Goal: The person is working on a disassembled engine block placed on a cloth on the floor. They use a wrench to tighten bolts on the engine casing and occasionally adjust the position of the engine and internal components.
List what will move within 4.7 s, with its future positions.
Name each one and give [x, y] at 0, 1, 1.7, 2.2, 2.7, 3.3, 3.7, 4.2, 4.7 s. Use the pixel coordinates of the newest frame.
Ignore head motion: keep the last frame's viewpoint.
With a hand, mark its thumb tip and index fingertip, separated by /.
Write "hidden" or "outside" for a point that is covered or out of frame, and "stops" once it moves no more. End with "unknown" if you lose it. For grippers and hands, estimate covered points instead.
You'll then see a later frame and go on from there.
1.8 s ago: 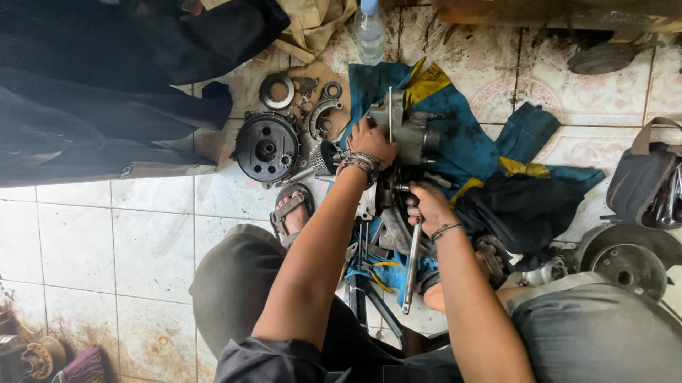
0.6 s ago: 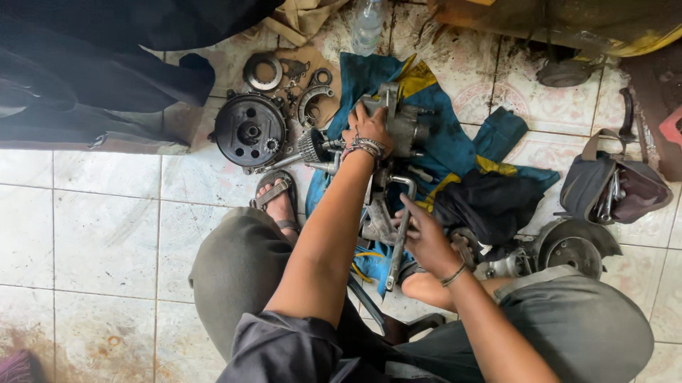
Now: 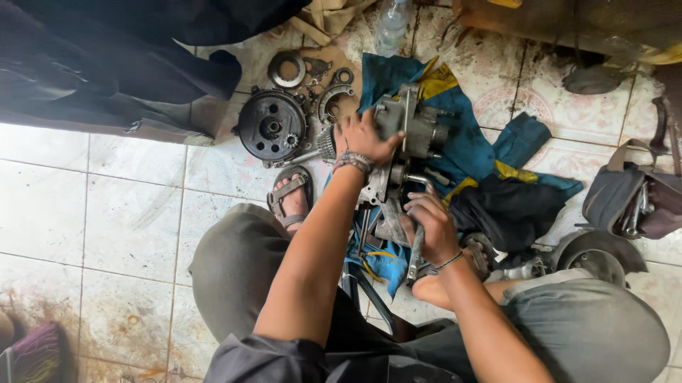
large L-shaped socket wrench: [419, 232] [424, 212] [447, 170] [475, 162] [477, 164] [469, 126] [471, 118] [465, 119] [462, 119]
left hand: [401, 136]/[372, 111] [390, 155]/[362, 153] [392, 154]/[364, 151] [360, 142]/[366, 140] [408, 182]/[361, 146] [405, 181]/[359, 147] [410, 180]/[363, 146] stops
right hand: [398, 214]/[409, 219] [417, 186]/[418, 210] [435, 147]/[430, 170] [459, 140]/[457, 165] [460, 141]/[460, 166] [449, 119]/[458, 129] [454, 117]/[461, 120] [448, 115]/[442, 115] [446, 116]/[440, 116]

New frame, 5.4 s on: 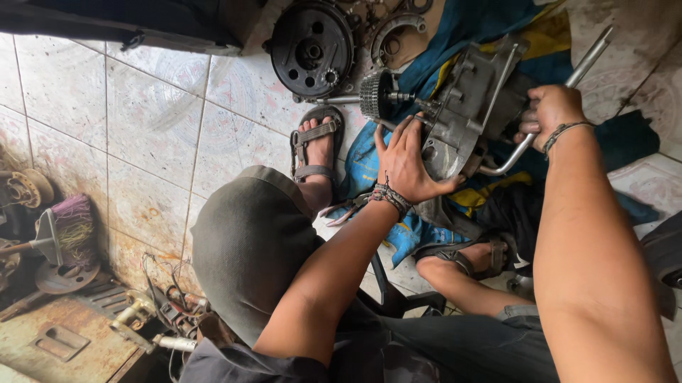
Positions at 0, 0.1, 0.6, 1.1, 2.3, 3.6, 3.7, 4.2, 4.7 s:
grey metal engine block: [469, 115] [472, 113] [474, 117] [471, 115] [466, 129] stops
large L-shaped socket wrench: [552, 109] [554, 107] [541, 125] [527, 127] [538, 112] [515, 131] [519, 131] [544, 111] [564, 96]
left hand: [462, 181]/[420, 120] [463, 183]/[422, 120] [460, 187]/[419, 126] [459, 187]/[419, 125] [428, 125]/[434, 118] [429, 111]/[426, 114] [431, 107]/[426, 115] [416, 128]/[419, 122] [416, 167]/[420, 124]
right hand: [534, 96]/[537, 95] [533, 92]/[537, 99] [610, 38]/[576, 70] [582, 41]/[556, 73] [491, 138]/[526, 132] [445, 165]/[492, 143] [447, 165]/[495, 142] [540, 131]/[568, 124] [554, 103]/[542, 109]

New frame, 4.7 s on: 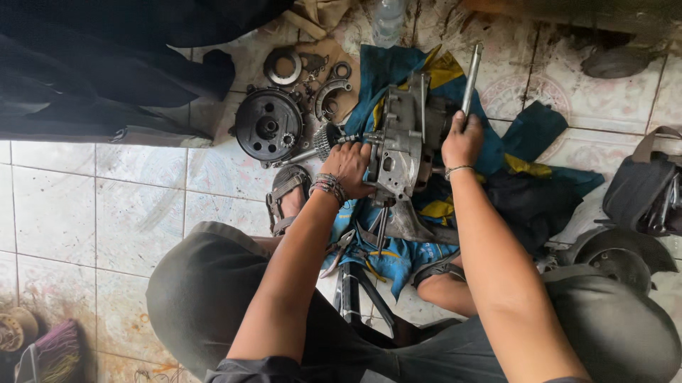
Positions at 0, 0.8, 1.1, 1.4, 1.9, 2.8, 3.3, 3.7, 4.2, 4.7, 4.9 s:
grey metal engine block: [405, 151] [405, 150] [403, 151] [403, 151] [403, 155] [404, 152] [404, 149] [402, 150] [422, 148] [437, 129] [439, 119]
large L-shaped socket wrench: [467, 106] [461, 110] [462, 113] [491, 143] [471, 182] [473, 177] stops
thin metal wrench: [423, 106] [423, 106] [423, 106] [423, 106] [423, 106] [472, 148] [465, 169] stops
left hand: [374, 192]/[365, 156] [378, 196]/[364, 156] [377, 196]/[364, 155] [376, 196]/[361, 156] [376, 198]/[362, 159] [377, 193]/[363, 157] [374, 191]/[363, 156] [372, 191]/[363, 153] [404, 175]/[390, 139] [425, 107]/[404, 93] [424, 97]/[409, 78]
right hand: [462, 113]/[457, 121] [453, 118]/[456, 117] [454, 127]/[458, 126] [487, 153]/[486, 160] [461, 194]/[464, 202] [464, 168]/[466, 170] [394, 221]/[394, 211] [376, 215]/[376, 223] [420, 209]/[411, 206] [455, 172]/[444, 147] [458, 153]/[447, 125]

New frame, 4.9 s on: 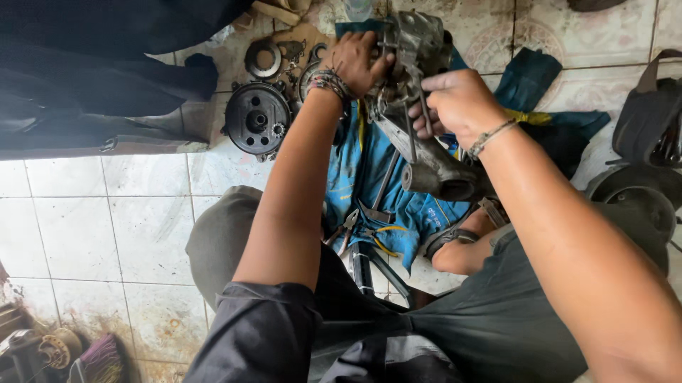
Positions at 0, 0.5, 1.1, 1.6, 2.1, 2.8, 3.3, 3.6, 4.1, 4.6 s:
grey metal engine block: [410, 77] [404, 65] [403, 64] [410, 88] [398, 105] [393, 122] [385, 121] [388, 119] stops
left hand: [392, 56]/[376, 41] [383, 47]/[367, 37] [384, 48]/[367, 40] [373, 74]/[370, 63] [380, 84]/[358, 91] [412, 149]/[357, 131] [400, 149]/[345, 113] [403, 146]/[347, 120] [405, 145]/[353, 128] [404, 145]/[355, 128]
right hand: [432, 106]/[419, 81] [422, 92]/[412, 62] [421, 92]/[413, 62] [420, 120]/[418, 99] [385, 178]/[394, 152] [367, 208]/[372, 185] [356, 207]/[370, 183] [419, 151]/[415, 147] [402, 139]/[403, 140] [406, 142]/[402, 139]

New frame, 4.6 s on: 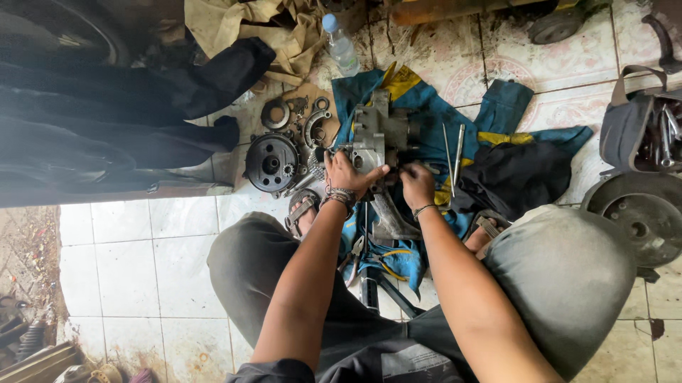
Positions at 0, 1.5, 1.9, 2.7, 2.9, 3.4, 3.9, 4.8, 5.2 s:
large L-shaped socket wrench: [458, 160] [455, 148] [450, 141] stops
thin metal wrench: [448, 154] [448, 154] [469, 141] [401, 95] [399, 97] [385, 109] stops
right hand: [401, 167]/[399, 165] [448, 181]/[453, 185] [442, 172]/[446, 177] [390, 131]/[396, 124] [391, 135]/[397, 129] [392, 138]/[391, 134] [392, 135]/[393, 137] [385, 134]/[392, 133] [401, 129]/[403, 132]

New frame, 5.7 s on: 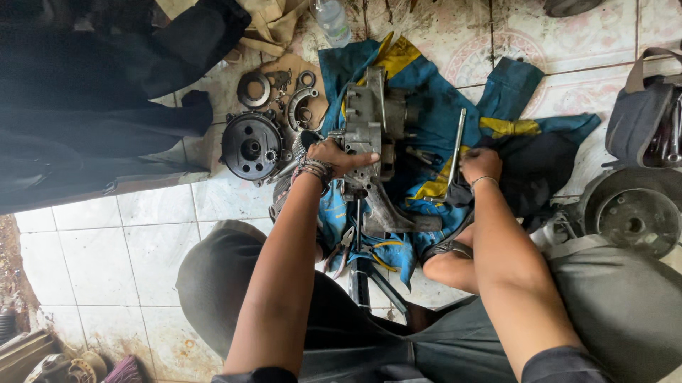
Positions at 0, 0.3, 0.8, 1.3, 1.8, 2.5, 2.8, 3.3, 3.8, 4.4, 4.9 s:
large L-shaped socket wrench: [455, 154] [457, 146] [465, 116] [450, 121] [445, 131] [431, 121] [424, 137] [430, 143] [414, 139] [419, 170] [420, 129]
left hand: [378, 157]/[336, 152] [378, 158]/[336, 152] [376, 157]/[338, 151] [376, 159]/[338, 152] [375, 156]/[337, 150] [379, 156]/[337, 149] [378, 155]/[337, 149] [377, 154]/[339, 149] [378, 156]/[338, 149] [398, 160]/[329, 136] [392, 156]/[341, 138]
right hand: [463, 156]/[461, 158] [450, 164]/[460, 160] [457, 115]/[453, 129] [440, 97]/[439, 131] [444, 106]/[438, 138] [437, 104]/[432, 135] [431, 120]/[429, 142] [430, 116]/[431, 140] [421, 117]/[420, 136] [471, 52]/[442, 79] [475, 32]/[447, 69]

